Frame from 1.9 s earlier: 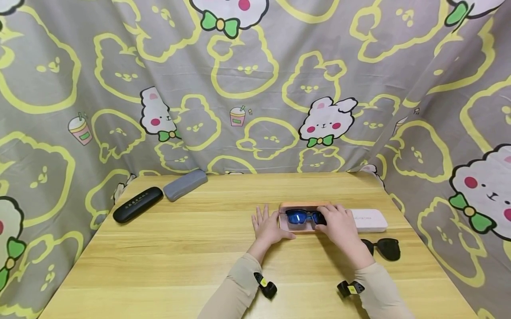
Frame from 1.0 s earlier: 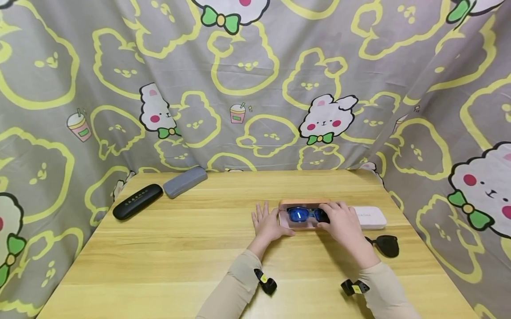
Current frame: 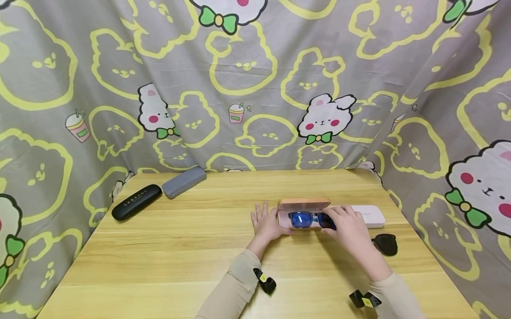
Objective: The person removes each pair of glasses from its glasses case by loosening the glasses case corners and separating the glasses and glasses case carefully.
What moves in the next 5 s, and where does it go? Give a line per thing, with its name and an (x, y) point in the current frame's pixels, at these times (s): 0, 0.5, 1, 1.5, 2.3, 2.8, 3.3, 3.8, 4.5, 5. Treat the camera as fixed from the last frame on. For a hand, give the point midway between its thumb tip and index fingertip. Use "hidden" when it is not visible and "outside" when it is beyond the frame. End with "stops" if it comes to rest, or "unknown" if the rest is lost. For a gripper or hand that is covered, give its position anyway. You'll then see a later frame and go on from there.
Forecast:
blue-lensed sunglasses: (312, 220) (313, 228) (311, 235) (312, 239) stops
right hand: (324, 221) (324, 228) (323, 237) (323, 241) (322, 243) (323, 245) (323, 246) (323, 247) (322, 245) (321, 241)

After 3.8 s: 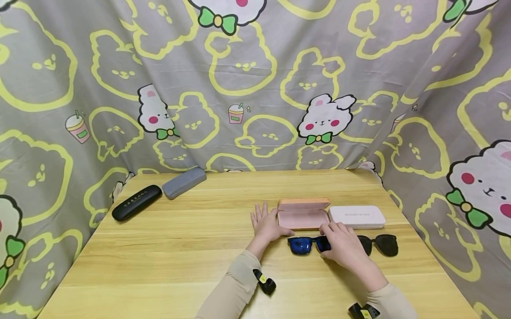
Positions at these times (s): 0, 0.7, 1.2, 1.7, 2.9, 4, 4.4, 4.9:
right hand: (323, 248) (322, 246) (321, 242) (318, 230) (312, 203) (308, 197) (306, 199) (306, 203)

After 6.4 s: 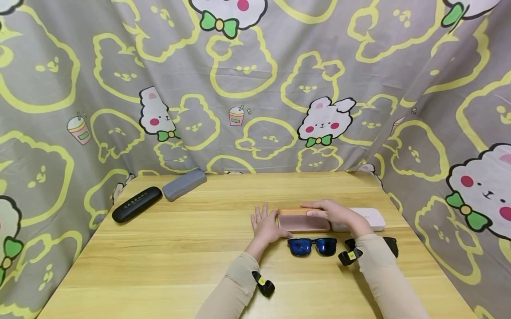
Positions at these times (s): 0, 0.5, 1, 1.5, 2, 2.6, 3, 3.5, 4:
right hand: (305, 211) (305, 214) (305, 215) (305, 216) (305, 218) (305, 221) stops

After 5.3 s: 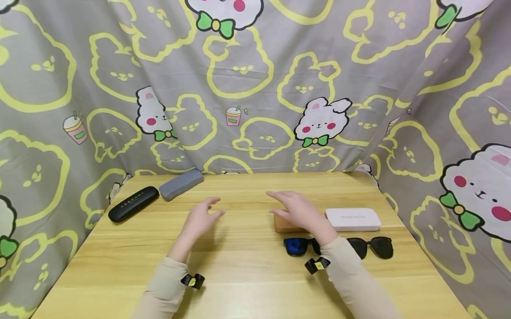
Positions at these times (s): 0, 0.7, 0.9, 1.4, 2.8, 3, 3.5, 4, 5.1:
left hand: (222, 205) (190, 195) (182, 192) (173, 187) (170, 189) (170, 189) (168, 191) (165, 192) (170, 191)
right hand: (268, 203) (228, 195) (220, 190) (209, 183) (200, 190) (198, 190) (196, 190) (194, 190) (192, 182)

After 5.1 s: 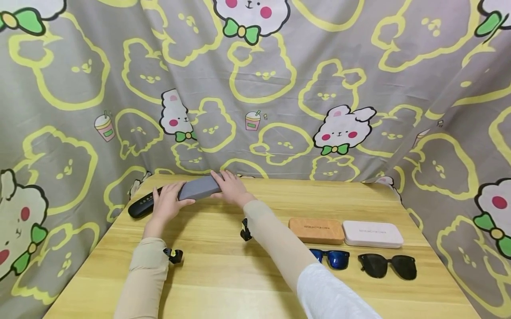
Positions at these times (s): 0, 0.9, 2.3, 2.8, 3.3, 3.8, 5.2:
gray-blue glasses case: (199, 188) (210, 190) (234, 206) (239, 214) (245, 220) (251, 224) (258, 226)
left hand: (188, 191) (201, 193) (226, 207) (231, 213) (237, 219) (243, 224) (249, 226)
right hand: (210, 184) (223, 186) (248, 206) (253, 215) (260, 222) (265, 226) (272, 228)

